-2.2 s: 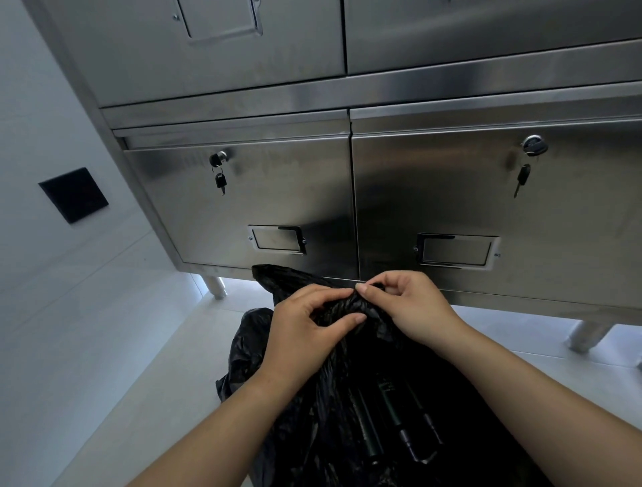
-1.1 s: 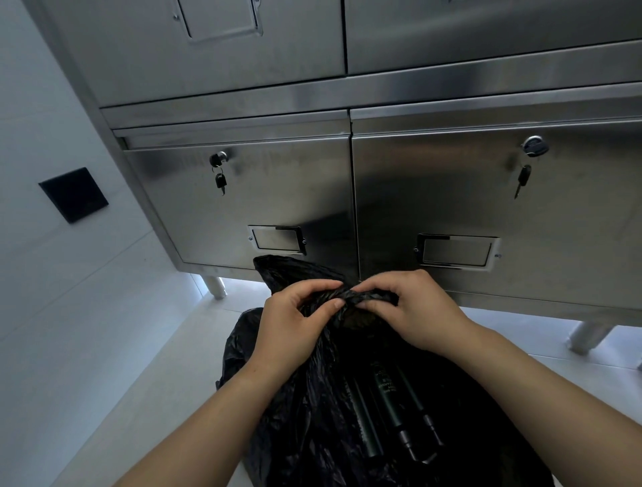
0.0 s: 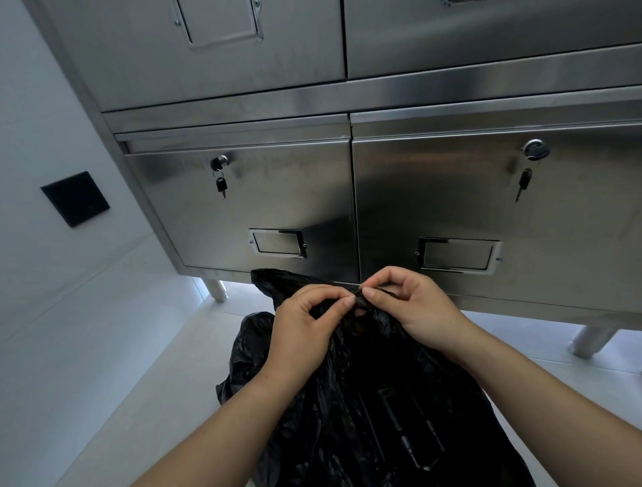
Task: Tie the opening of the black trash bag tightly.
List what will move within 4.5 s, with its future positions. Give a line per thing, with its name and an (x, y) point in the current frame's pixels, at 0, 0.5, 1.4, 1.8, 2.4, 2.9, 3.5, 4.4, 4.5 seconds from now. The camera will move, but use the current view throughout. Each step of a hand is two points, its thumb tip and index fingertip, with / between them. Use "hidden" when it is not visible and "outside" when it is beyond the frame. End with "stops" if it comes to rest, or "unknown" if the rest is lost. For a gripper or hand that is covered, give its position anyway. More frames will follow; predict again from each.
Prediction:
black plastic trash bag: (366, 399) (365, 397) (378, 416) (378, 390) (374, 390) (369, 395) (373, 383) (374, 394) (376, 397)
left hand: (352, 299)/(357, 299) (348, 296)/(353, 299) (344, 308)/(349, 303) (329, 276)/(335, 267) (322, 260)/(341, 262) (306, 281)/(319, 287) (312, 234)/(335, 253) (324, 247)/(340, 270) (326, 251)/(344, 274)
right hand: (360, 291)/(358, 292) (349, 314)/(347, 288) (383, 300)/(379, 301) (407, 269)/(405, 272) (395, 265)/(388, 270) (413, 283)/(407, 283) (393, 246)/(389, 259) (422, 243)/(424, 251) (408, 251)/(409, 260)

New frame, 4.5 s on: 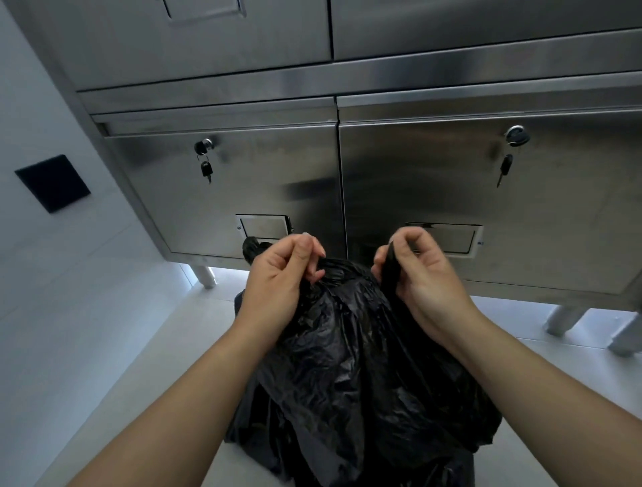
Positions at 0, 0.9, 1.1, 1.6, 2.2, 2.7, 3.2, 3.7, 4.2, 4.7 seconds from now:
black plastic trash bag: (359, 374) (353, 401) (353, 413) (347, 419) (349, 427) (348, 430) (348, 436) (347, 436) (350, 423) (350, 425)
left hand: (311, 236)/(329, 258) (297, 294)/(306, 313) (306, 304)/(312, 323) (292, 308)/(308, 290) (309, 312)/(309, 316) (277, 325)/(276, 331) (308, 340)/(307, 341) (279, 335)/(280, 337) (310, 334)/(319, 320) (324, 353)/(327, 351)
right hand: (392, 235)/(392, 244) (378, 279)/(379, 290) (368, 289)/(371, 300) (376, 293)/(363, 293) (360, 302)/(352, 306) (400, 303)/(392, 308) (374, 335)/(369, 338) (410, 312)/(403, 321) (360, 321)/(357, 320) (365, 336)/(361, 333)

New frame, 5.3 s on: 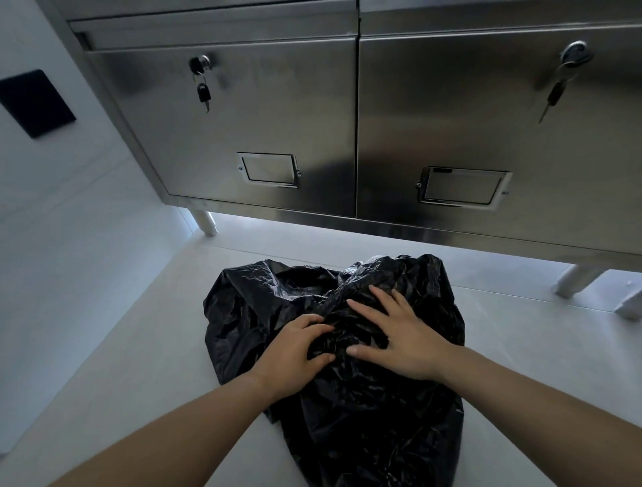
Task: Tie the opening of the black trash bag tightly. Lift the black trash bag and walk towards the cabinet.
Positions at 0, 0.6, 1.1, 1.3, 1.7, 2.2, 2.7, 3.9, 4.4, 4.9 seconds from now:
black plastic trash bag: (349, 363) (336, 357) (336, 367) (336, 371) (339, 374) (335, 379) (331, 375) hidden hidden hidden
left hand: (335, 353)/(335, 321) (314, 358)/(321, 346) (320, 390)/(323, 366) (315, 376)/(316, 353) (309, 329)/(311, 302) (303, 336)/(304, 309) (310, 313)/(311, 309) unknown
right hand: (349, 351)/(347, 299) (323, 399)/(316, 327) (335, 392)/(320, 355) (335, 374)/(321, 342) (333, 349)/(321, 286) (328, 336)/(314, 312) (319, 331)/(305, 302) unknown

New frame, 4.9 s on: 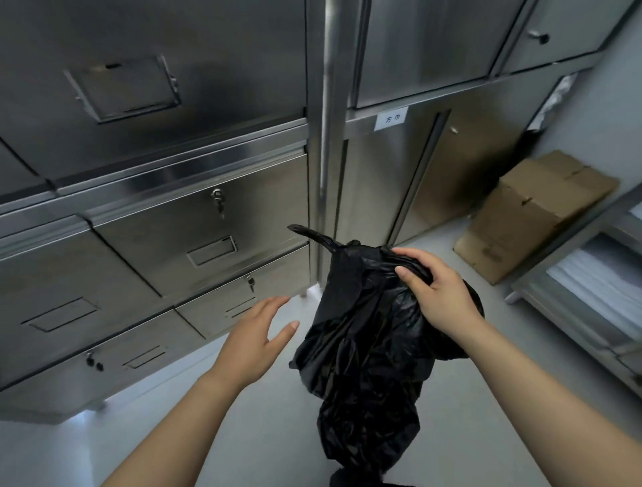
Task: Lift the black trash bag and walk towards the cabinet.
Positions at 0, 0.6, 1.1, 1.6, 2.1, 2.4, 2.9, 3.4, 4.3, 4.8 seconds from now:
black plastic trash bag: (373, 346) (506, 252) (537, 176) (572, 132) (635, 123) outside outside outside outside outside
left hand: (295, 321)/(290, 294) (421, 239)/(414, 227) (462, 178)/(463, 173) (511, 156)/(515, 148) (550, 139)/(553, 137) (563, 89)/(567, 88) outside outside outside outside
right hand: (394, 269)/(389, 252) (508, 189)/(512, 172) (592, 122)/(596, 105) outside outside outside outside outside outside outside

